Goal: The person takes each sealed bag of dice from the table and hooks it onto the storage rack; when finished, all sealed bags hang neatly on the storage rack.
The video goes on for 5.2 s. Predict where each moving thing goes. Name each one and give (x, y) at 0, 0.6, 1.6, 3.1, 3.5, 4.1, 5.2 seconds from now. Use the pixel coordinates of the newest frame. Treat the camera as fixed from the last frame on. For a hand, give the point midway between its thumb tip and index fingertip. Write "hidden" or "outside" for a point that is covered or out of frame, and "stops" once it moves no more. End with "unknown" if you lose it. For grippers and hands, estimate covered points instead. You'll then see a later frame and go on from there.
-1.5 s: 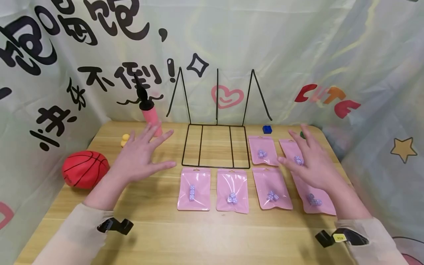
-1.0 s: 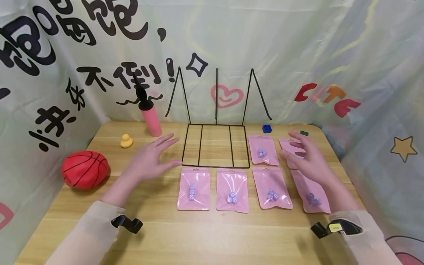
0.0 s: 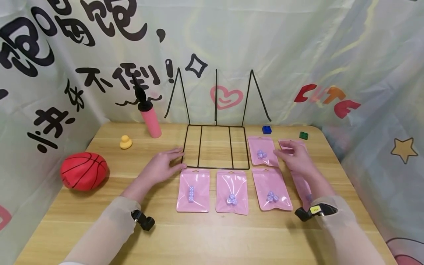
pink sealed bag of dice: (262, 151) (262, 150) (264, 151) (265, 146) (263, 148) (269, 139) (260, 114)
right hand: (281, 147) (278, 151) (281, 150) (284, 150) (284, 152) (288, 145) (276, 119)

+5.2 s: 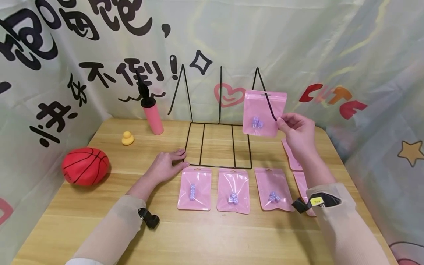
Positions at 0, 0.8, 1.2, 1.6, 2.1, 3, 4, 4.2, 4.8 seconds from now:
pink sealed bag of dice: (264, 113) (265, 108) (266, 104) stops
pink sealed bag of dice: (291, 156) (291, 156) (291, 156) (291, 156) (301, 155) (298, 155) (300, 150) (298, 149) (283, 149)
right hand: (280, 118) (280, 113) (291, 123) (308, 137) (316, 150) (315, 156) (316, 152) (314, 152) (301, 150)

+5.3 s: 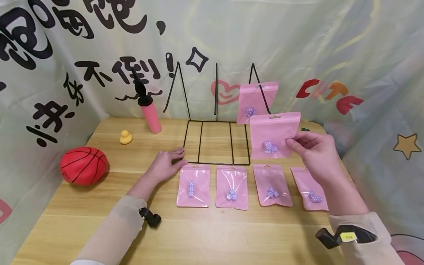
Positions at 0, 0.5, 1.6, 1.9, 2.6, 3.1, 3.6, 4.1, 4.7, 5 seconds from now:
pink sealed bag of dice: (274, 136) (267, 132) (261, 118) (260, 117) stops
pink sealed bag of dice: (310, 190) (310, 190) (310, 190) (310, 190) (310, 190) (310, 190) (310, 190) (307, 190) (304, 187) (300, 181)
right hand: (290, 139) (283, 135) (276, 124) (275, 123) (293, 138) (309, 158) (328, 179) (328, 185) (325, 181) (324, 179)

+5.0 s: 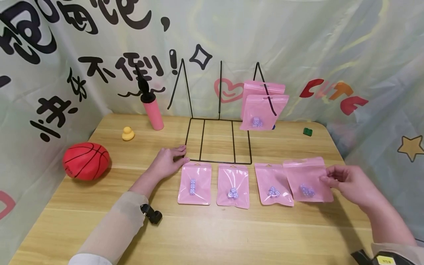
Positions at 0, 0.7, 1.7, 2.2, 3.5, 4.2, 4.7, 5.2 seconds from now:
pink sealed bag of dice: (308, 180) (294, 162) (249, 145) (228, 136) (221, 107) stops
right hand: (326, 180) (313, 163) (268, 145) (248, 138) (236, 112) (240, 113) (248, 129) (264, 146)

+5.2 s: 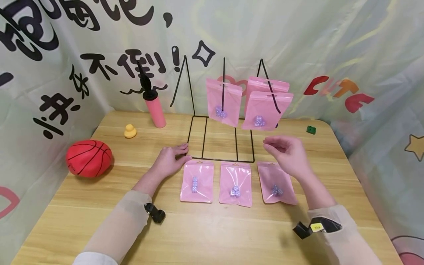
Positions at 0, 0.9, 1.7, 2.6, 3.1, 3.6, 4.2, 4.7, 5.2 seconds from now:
pink sealed bag of dice: (276, 183) (276, 183) (274, 181) (277, 171) (275, 161) (262, 156) (243, 145) (226, 134) (222, 127)
right hand: (268, 144) (297, 173) (293, 179) (296, 171) (293, 164) (281, 158) (263, 147) (248, 137) (242, 131)

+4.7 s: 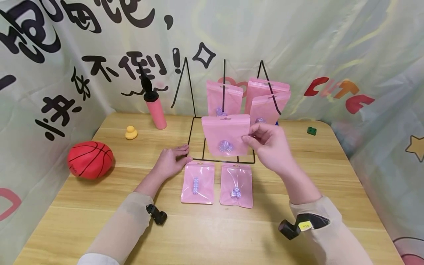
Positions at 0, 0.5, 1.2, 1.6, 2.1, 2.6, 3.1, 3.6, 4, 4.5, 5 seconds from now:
pink sealed bag of dice: (227, 135) (223, 128) (223, 120) stops
left hand: (194, 154) (194, 153) (194, 154) (194, 154) (194, 154) (194, 154) (194, 154) (194, 154) (194, 154) (192, 153) (186, 171)
right hand: (248, 138) (243, 132) (242, 123) (242, 121) (246, 127) (253, 144) (255, 153) (253, 156) stops

